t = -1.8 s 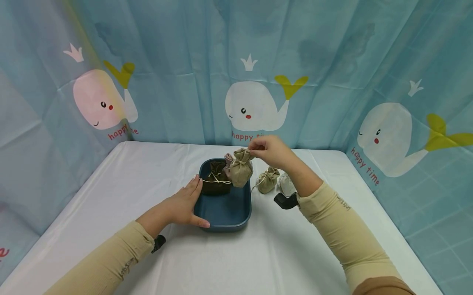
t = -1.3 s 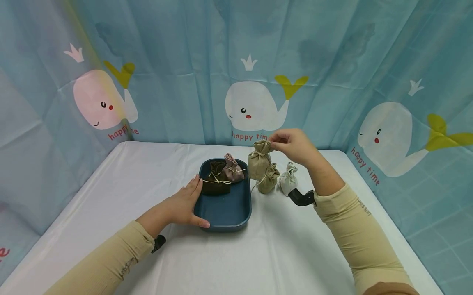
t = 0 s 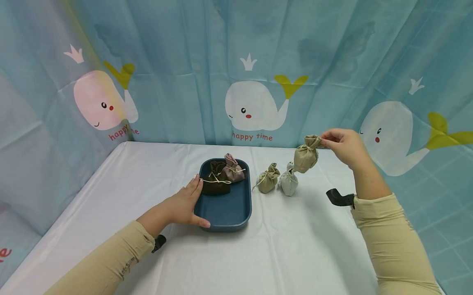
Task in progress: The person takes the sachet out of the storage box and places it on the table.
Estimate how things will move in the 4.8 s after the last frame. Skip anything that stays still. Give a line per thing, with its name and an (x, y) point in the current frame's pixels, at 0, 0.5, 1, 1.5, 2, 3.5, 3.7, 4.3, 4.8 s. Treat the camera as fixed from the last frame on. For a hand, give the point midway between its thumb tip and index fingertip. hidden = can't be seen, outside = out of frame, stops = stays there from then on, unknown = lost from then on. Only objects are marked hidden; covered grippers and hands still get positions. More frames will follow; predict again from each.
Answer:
beige drawstring sachet: (306, 157) (315, 161) (312, 170) (310, 176) (307, 181) stops
right hand: (317, 141) (327, 146) (323, 156) (320, 164) (316, 168) (313, 171) (313, 168) (299, 159) (272, 153)

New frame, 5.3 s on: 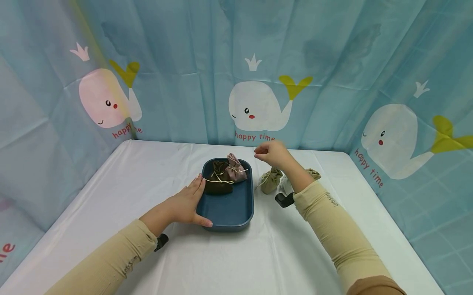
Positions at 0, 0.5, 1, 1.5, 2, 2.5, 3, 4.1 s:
pink drawstring sachet: (236, 170) (236, 170) (236, 170) (236, 171) (237, 171) (236, 170) (239, 167) (269, 162)
right hand: (250, 155) (234, 161) (231, 164) (232, 164) (234, 163) (237, 159) (243, 152) (276, 147)

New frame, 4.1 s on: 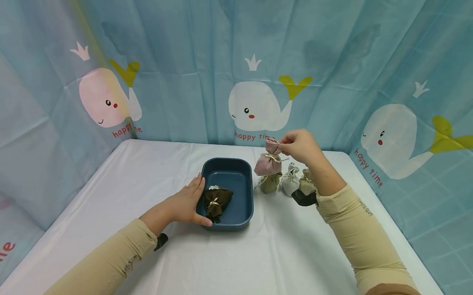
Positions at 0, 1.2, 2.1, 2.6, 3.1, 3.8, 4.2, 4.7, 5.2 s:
pink drawstring sachet: (268, 161) (275, 189) (275, 197) (272, 193) stops
right hand: (276, 147) (283, 177) (282, 186) (279, 177) (260, 171) (217, 189) (210, 205) (210, 215) (209, 214)

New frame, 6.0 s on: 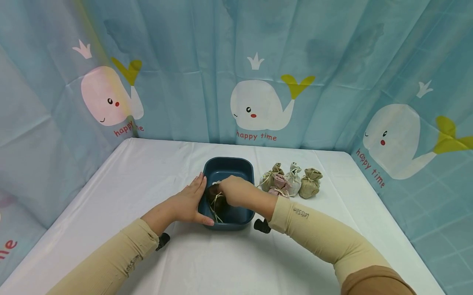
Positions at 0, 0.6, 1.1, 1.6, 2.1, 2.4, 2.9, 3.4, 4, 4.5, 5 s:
dark brown drawstring sachet: (217, 200) (230, 201) (235, 202) (236, 198) (241, 185) (259, 178) (280, 172) (306, 176) (313, 191) (305, 198) (304, 198)
right hand: (219, 199) (233, 186) (239, 188) (240, 182) (250, 169) (263, 163) (291, 157) (318, 162) (323, 177) (315, 185) (315, 184)

